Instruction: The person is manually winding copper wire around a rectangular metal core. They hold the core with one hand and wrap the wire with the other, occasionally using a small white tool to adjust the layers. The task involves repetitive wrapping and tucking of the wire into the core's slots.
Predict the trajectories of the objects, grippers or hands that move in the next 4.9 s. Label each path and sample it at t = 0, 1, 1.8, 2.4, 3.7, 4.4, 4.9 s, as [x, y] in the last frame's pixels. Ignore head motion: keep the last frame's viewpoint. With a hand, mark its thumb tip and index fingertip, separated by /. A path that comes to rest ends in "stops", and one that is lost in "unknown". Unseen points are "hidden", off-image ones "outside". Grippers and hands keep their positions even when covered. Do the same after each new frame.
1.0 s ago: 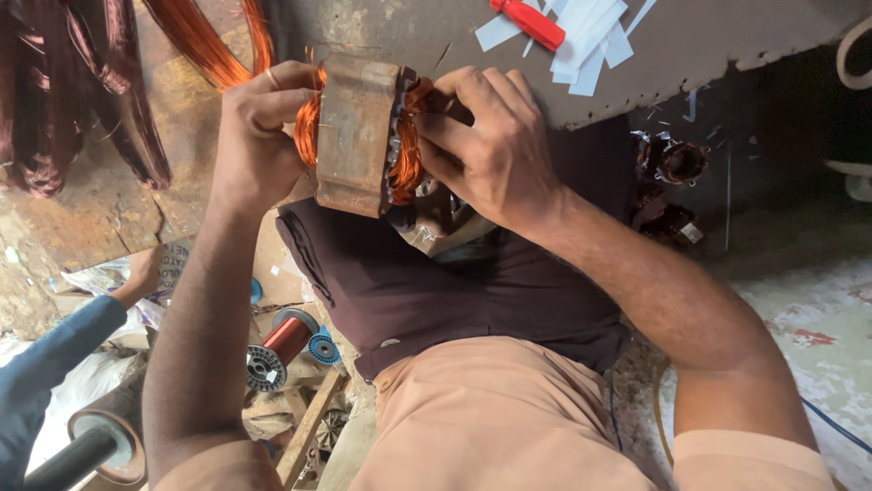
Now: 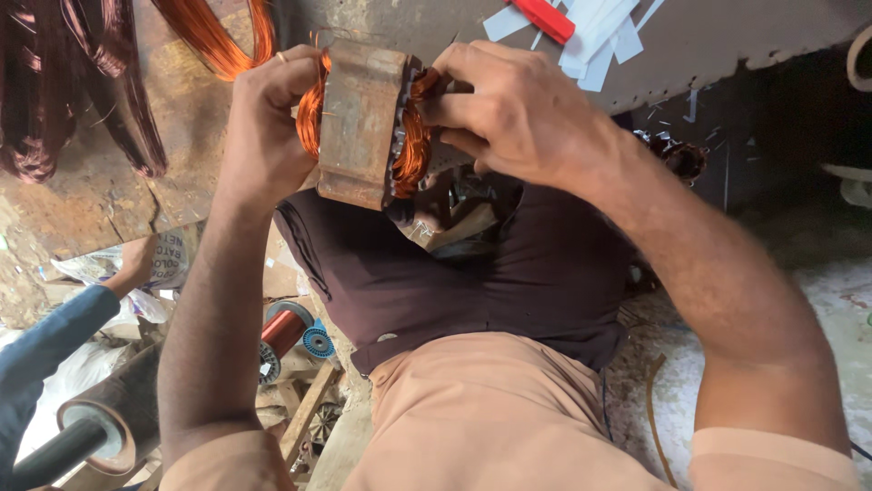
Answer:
small white insulation strip: hidden hidden hidden hidden [485, 241] [459, 183] hidden
left hand: [357, 111]/[331, 102] [370, 116]/[378, 46] [372, 109]/[379, 45] [372, 112]/[379, 47] [462, 250]/[465, 221] [299, 228]/[298, 227] [306, 199]/[301, 193]
right hand: [456, 135]/[433, 114] [439, 168]/[429, 135] [442, 167]/[441, 149] [443, 161]/[443, 161] [493, 251]/[495, 228] [477, 204]/[482, 194] [443, 151]/[444, 138]

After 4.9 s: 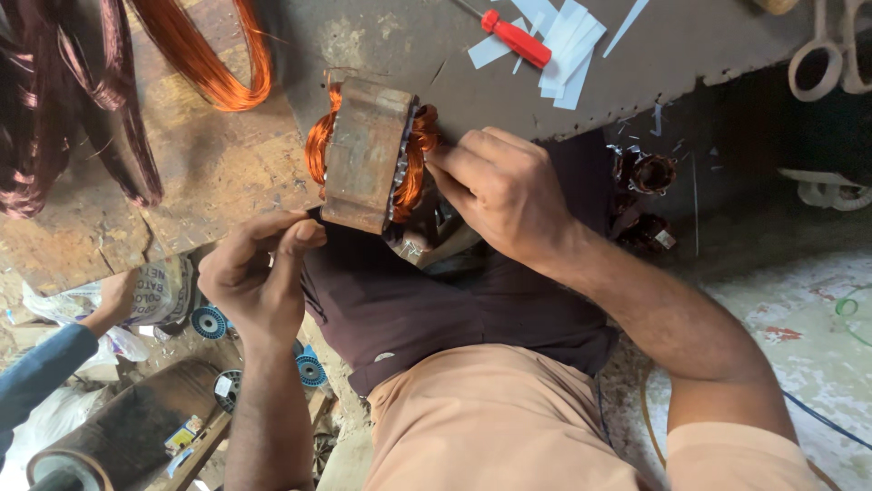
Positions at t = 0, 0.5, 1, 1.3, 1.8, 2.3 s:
left hand: [302, 221]/[297, 215] [285, 186]/[281, 183] [349, 130]/[337, 79] [351, 136]/[342, 81] [356, 134]/[351, 77] [359, 131]/[353, 82]

